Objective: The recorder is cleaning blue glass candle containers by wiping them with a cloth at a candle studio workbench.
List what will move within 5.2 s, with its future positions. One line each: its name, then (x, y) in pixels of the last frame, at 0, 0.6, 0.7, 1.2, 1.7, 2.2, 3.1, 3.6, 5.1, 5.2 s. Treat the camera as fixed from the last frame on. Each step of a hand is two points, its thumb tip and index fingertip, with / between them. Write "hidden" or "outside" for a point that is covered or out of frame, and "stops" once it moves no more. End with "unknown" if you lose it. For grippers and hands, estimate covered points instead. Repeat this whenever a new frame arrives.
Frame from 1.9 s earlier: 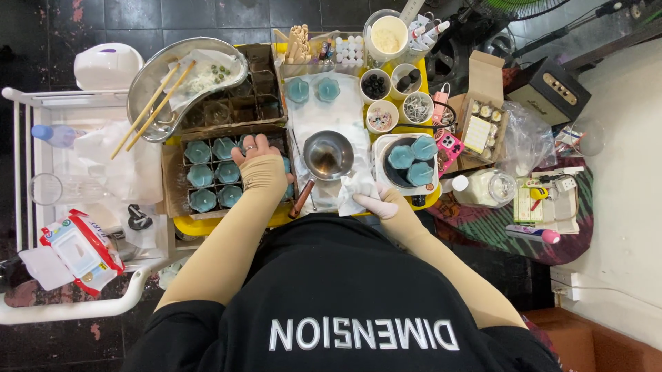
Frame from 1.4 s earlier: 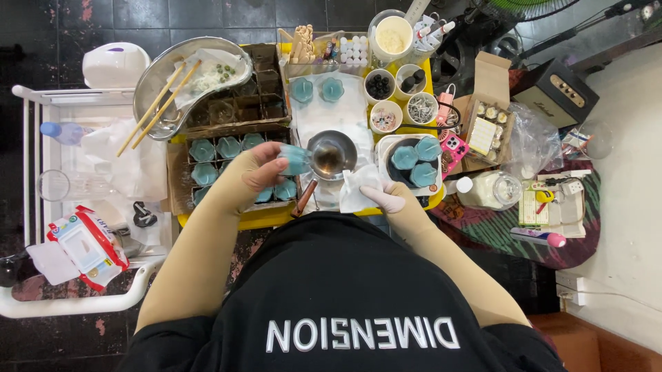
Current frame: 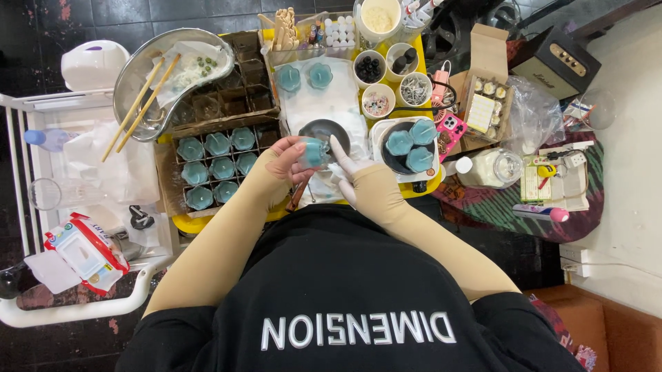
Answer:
white wiping cloth: (336, 178) (340, 178) (339, 178) (345, 183) (348, 178) (356, 177) (345, 195) (350, 194) (364, 163) (359, 158)
blue glass candle container: (313, 153) (314, 147) (315, 146) (306, 137) (307, 137) (311, 135) (316, 152) (319, 153) (303, 152) (307, 158)
left hand: (300, 145)/(307, 139) (302, 143)/(302, 140) (302, 143)/(301, 140) (290, 133)/(295, 133) (294, 132)/(297, 134) (298, 130)/(300, 131) (300, 153)/(311, 135) (310, 162)/(313, 137) (283, 149)/(315, 135) (289, 157)/(313, 139)
right hand: (340, 181)/(335, 134) (339, 185)/(336, 139) (338, 184)/(334, 137) (350, 190)/(345, 138) (357, 184)/(346, 147) (368, 192)/(351, 159) (344, 188)/(330, 144) (346, 186)/(334, 148) (375, 172)/(376, 170) (370, 166)/(361, 154)

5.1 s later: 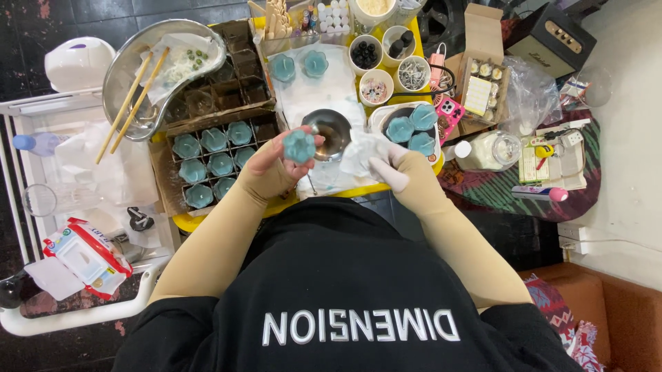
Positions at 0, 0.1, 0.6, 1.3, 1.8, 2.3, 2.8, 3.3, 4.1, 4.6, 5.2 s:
white wiping cloth: (361, 155) (356, 151) (352, 143) (350, 154) (348, 149) (369, 129) (338, 180) (356, 150) (345, 164) (365, 163) (382, 159)
blue glass candle container: (299, 147) (303, 153) (328, 157) (335, 170) (329, 171) (325, 167) (318, 170) (339, 189) (336, 191) (337, 171) (332, 170)
left hand: (278, 144)/(310, 129) (284, 153)/(308, 133) (321, 175)/(320, 144) (316, 191)/(335, 192) (337, 194)/(328, 150) (335, 186)/(326, 149) (332, 187)/(333, 146) (340, 223)/(348, 177) (337, 195)/(347, 181) (338, 192)/(327, 147) (331, 191)/(325, 153)
right hand: (373, 164)/(373, 163) (367, 158)/(358, 146) (362, 154)/(344, 131) (369, 153)/(348, 140) (352, 167)/(345, 148) (371, 146)/(367, 134) (356, 197)/(340, 186) (363, 171)/(358, 152) (375, 162)/(339, 149) (350, 187)/(356, 157) (381, 163)/(383, 155)

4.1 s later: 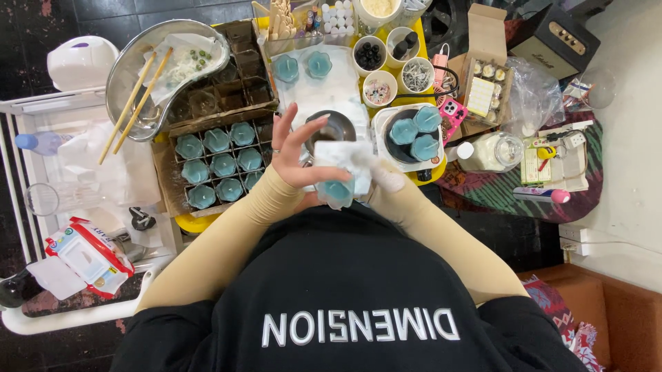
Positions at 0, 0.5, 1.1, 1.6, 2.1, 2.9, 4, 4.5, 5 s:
white wiping cloth: (345, 162) (365, 162) (382, 157) (351, 182) (371, 176) (360, 168) (379, 182) (350, 178) (344, 180)
blue glass candle container: (336, 189) (337, 169) (333, 168) (324, 166) (325, 169) (323, 132) (333, 68) (333, 61) (333, 61)
left hand: (338, 194)/(347, 179) (339, 190)/(328, 145) (332, 190)/(326, 151) (333, 185)/(330, 147) (315, 187)/(322, 149) (329, 154)/(309, 122) (333, 89)/(328, 57) (259, 163)/(240, 148) (278, 192)/(256, 171)
right hand: (375, 161)/(340, 147) (351, 185)/(357, 155) (381, 161)/(384, 154) (352, 193)/(336, 165) (371, 183)/(361, 154) (358, 171)/(349, 153) (385, 185)/(373, 170) (358, 193)/(347, 167) (358, 195)/(343, 168)

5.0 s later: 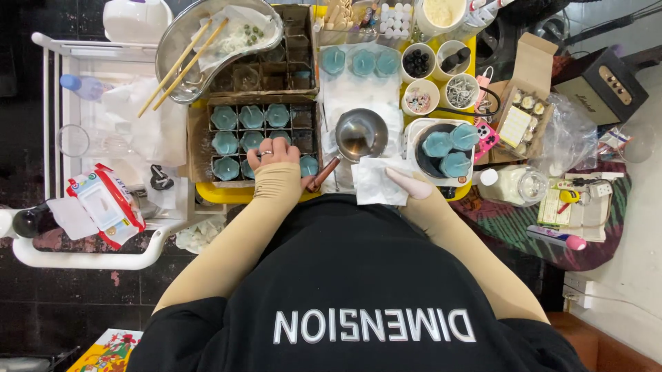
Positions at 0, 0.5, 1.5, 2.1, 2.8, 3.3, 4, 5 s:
white wiping cloth: (380, 181) (380, 180) (381, 182) (388, 184) (387, 188) (381, 173) (385, 168) (391, 172)
blue glass candle container: (307, 165) (307, 165) hidden (317, 146) (358, 128) (362, 131) (369, 128) (358, 120)
left hand: (310, 179)/(294, 155) (318, 177)/(294, 158) (316, 177)/(299, 158) (311, 153)/(321, 140) (351, 123)/(355, 116) (354, 125)/(360, 122) (356, 120)/(363, 118) (348, 109)/(354, 115)
right hand: (389, 199)/(382, 170) (397, 198)/(382, 170) (391, 196)/(382, 173) (403, 195)/(390, 175) (388, 192)/(399, 138) (382, 182)/(385, 128) (385, 173)/(401, 123) (401, 190)/(392, 152)

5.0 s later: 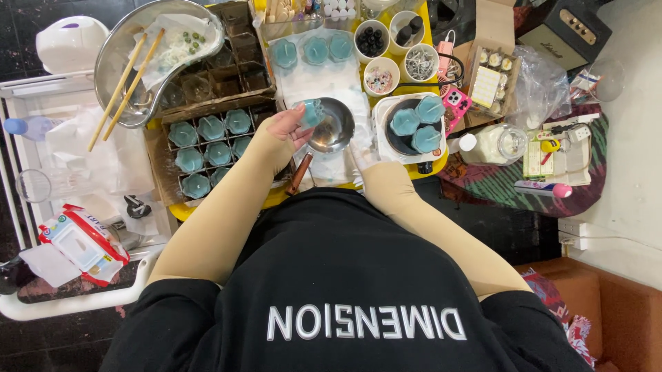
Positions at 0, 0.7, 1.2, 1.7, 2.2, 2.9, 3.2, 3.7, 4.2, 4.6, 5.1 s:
blue glass candle container: (311, 114) (320, 129) (324, 134) (325, 136) (320, 133) (316, 129) (316, 127) (318, 134) stops
left hand: (298, 105)/(307, 109) (310, 141)/(316, 111) (319, 148)/(319, 116) (317, 147)/(315, 119) (316, 141)/(317, 117) (309, 138)/(312, 113) (311, 133)/(312, 111) (309, 145)/(313, 116) (312, 148)/(317, 117) stops
right hand: (369, 176)/(352, 140) (348, 162)/(331, 126) (351, 162)/(336, 126) (348, 161)/(340, 131) (361, 166)/(339, 132) (361, 174)/(351, 122) (371, 170)/(353, 132) (363, 159)/(352, 133) (360, 164)/(341, 136) (357, 162)/(340, 139) (364, 161)/(348, 137)

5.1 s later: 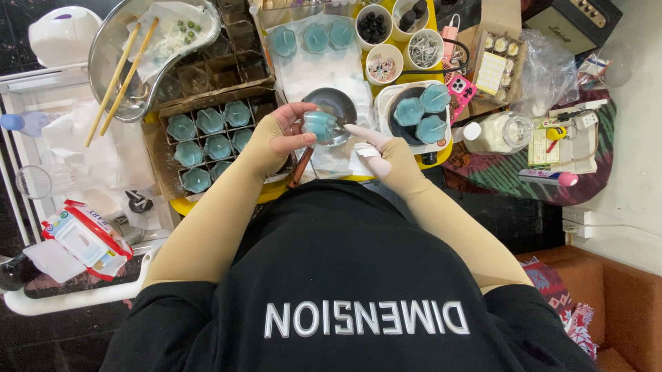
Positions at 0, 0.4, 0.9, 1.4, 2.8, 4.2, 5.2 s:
white wiping cloth: (365, 154) (364, 167) (366, 162) (355, 152) (358, 174) (387, 148) (362, 149)
blue glass candle container: (320, 126) (314, 116) (316, 115) (312, 110) (324, 137) (331, 127) (324, 131)
left hand: (312, 138)/(317, 109) (304, 124)/(308, 102) (307, 123)/(310, 100) (304, 113)/(310, 96) (315, 149)/(322, 120) (326, 147)/(323, 111) (332, 153)/(316, 123)
right hand: (363, 153)/(347, 128) (365, 163)/(348, 136) (371, 161)/(363, 119) (360, 148)/(353, 118) (355, 169)/(336, 121) (391, 138)/(392, 107) (370, 157)/(370, 111)

